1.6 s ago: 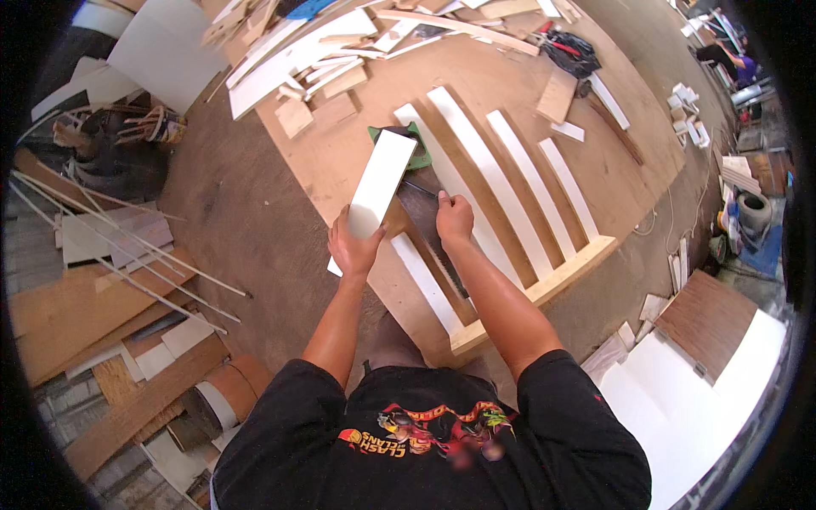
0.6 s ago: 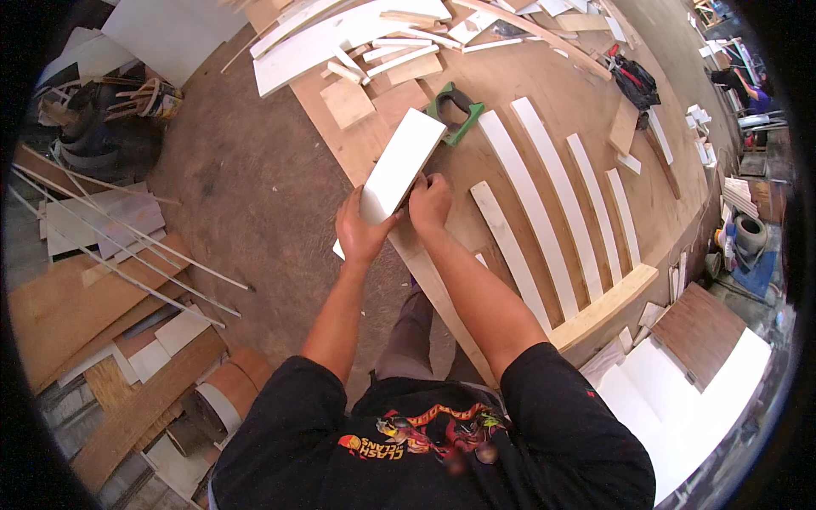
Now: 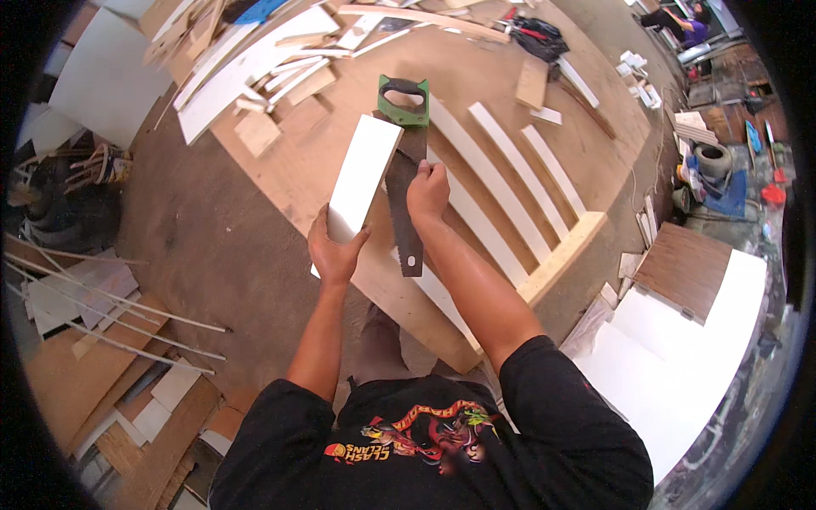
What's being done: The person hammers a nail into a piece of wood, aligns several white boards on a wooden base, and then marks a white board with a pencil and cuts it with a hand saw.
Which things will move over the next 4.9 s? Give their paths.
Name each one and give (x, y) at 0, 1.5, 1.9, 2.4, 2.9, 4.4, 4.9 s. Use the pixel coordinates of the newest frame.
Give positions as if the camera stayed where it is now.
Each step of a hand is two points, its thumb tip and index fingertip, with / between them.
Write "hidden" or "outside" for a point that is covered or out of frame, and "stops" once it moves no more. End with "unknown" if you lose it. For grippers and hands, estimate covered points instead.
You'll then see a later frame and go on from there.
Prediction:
wide white board: (356, 186) (499, 152) (474, 144) (434, 110) (415, 99) (368, 115) (356, 111)
hand saw with green handle: (404, 175) (577, 140) (576, 126) (567, 131) stops
black pencil: (412, 161) (566, 130) (541, 105) (498, 69) (475, 65) (431, 71) (419, 69)
left hand: (369, 229)/(328, 206) (506, 184)/(476, 149) (476, 174)/(453, 137) (432, 132)/(414, 101) (379, 123)/(340, 123) (304, 144)/(310, 167) (298, 143)/(291, 150)
right hand: (425, 161)/(427, 170) (584, 127)/(583, 131) (546, 95)/(541, 93) (482, 84)/(482, 69) (460, 77)/(462, 65) (421, 84)/(421, 73) (410, 82)/(408, 68)

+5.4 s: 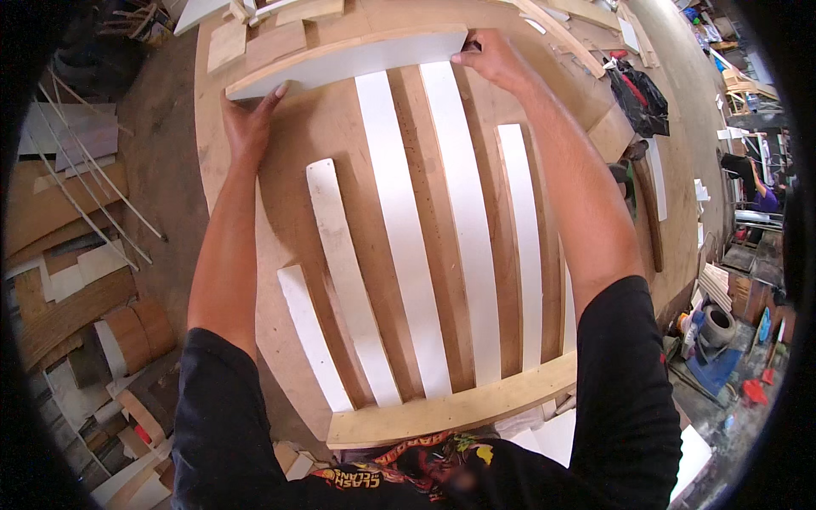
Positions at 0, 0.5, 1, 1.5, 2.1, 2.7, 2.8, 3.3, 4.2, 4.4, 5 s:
wide white board: (345, 60) (347, 67) (340, 65) (351, 67) (373, 65) (359, 61) (363, 62) stops
black pencil: (472, 46) (466, 57) (461, 57) (465, 68) (510, 120) (497, 140) (496, 142) (462, 150) (464, 145) (431, 139) (378, 117)
left hand: (285, 86)/(252, 79) (288, 93)/(251, 87) (287, 92)/(245, 89) (288, 92)/(242, 54) (328, 89)/(334, 61) (317, 85)/(324, 54) (318, 84)/(326, 53) (323, 83)/(333, 49) (321, 83)/(330, 54) stops
right hand: (453, 57)/(457, 45) (452, 66)/(456, 58) (451, 65)/(453, 58) (454, 67)/(459, 66) (521, 76)/(515, 72) (520, 127)/(508, 139) (511, 126)/(506, 141) (477, 134)/(470, 150) (471, 133)/(464, 143) (433, 137)/(433, 133) (373, 113)/(375, 113)

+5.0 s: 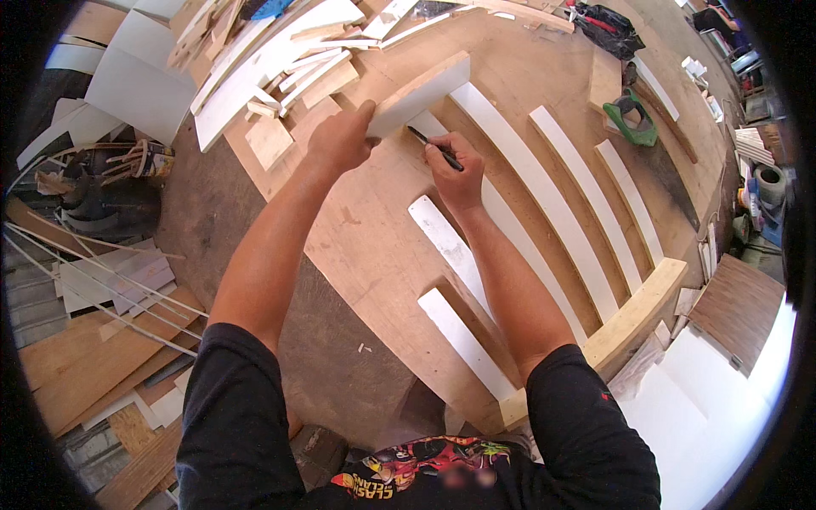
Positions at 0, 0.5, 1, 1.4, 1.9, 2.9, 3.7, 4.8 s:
wide white board: (400, 108) (401, 109) (401, 108) (402, 108) (401, 109) (401, 108) (399, 108) (379, 115)
black pencil: (435, 148) (432, 146) (432, 147) (432, 147) (431, 147) (433, 147) (431, 146) (477, 129)
right hand: (431, 146)/(431, 145) (427, 144)/(428, 144) (428, 144)/(428, 145) (428, 144)/(428, 145) (428, 145)/(428, 145) (428, 145)/(428, 145) (427, 146)/(428, 146) (469, 123)/(468, 122)

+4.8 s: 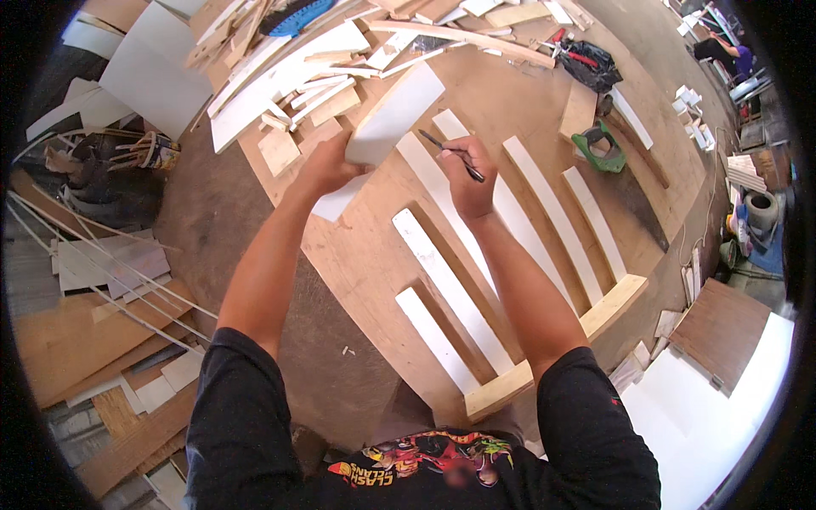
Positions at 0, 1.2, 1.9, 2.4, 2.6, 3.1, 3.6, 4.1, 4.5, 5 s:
wide white board: (375, 138) (598, 345) (624, 263) (605, 214) (599, 203) (596, 202) (605, 202) (626, 172) (683, 156) (671, 143)
hand saw with green handle: (621, 182) (621, 182) (621, 182) (621, 182) (621, 182) (621, 182) (619, 188) (719, 174) (761, 189) (748, 160)
black pencil: (453, 156) (687, 328) (683, 232) (625, 171) (617, 161) (594, 146) (604, 145) (615, 144) stops
left hand: (368, 167)/(357, 141) (617, 370)/(581, 333) (642, 274)/(615, 271) (621, 218)/(601, 222) (613, 207)/(595, 215) (612, 206)/(596, 215) (620, 209)/(600, 218) (637, 184)/(622, 178) (693, 170)/(677, 160) (682, 149)/(664, 144)
right hand: (446, 151)/(445, 150) (681, 322)/(675, 293) (677, 231)/(672, 226) (622, 179)/(624, 180) (615, 171)/(617, 171) (596, 156)/(593, 150) (578, 150)/(577, 146) (702, 147)/(697, 144) (750, 180)/(751, 171) (745, 166)/(743, 161)

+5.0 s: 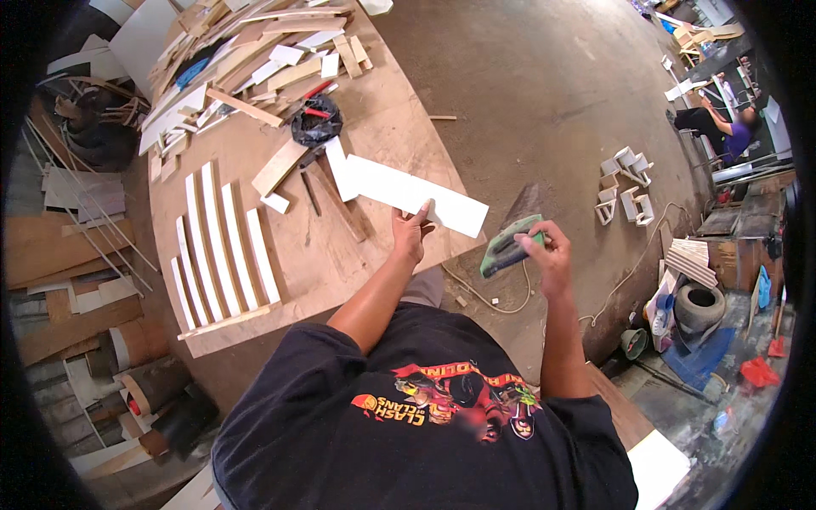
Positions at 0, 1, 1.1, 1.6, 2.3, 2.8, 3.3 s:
wide white board: (416, 195) (433, 163) (435, 162) (442, 152) (448, 150) stops
hand saw with green handle: (516, 232) (494, 134) (499, 139) (500, 132) (501, 130) (505, 123) (511, 82)
left hand: (427, 203)/(411, 195) (445, 164)/(441, 169) (445, 159)/(448, 171) (398, 132)/(378, 129) (408, 134)/(386, 128) stops
right hand: (531, 242)/(531, 234) (486, 149)/(493, 149) (486, 146)/(491, 147) (490, 140)/(493, 140) (492, 138)/(495, 140) (500, 133)/(509, 125) (528, 118)/(531, 120)

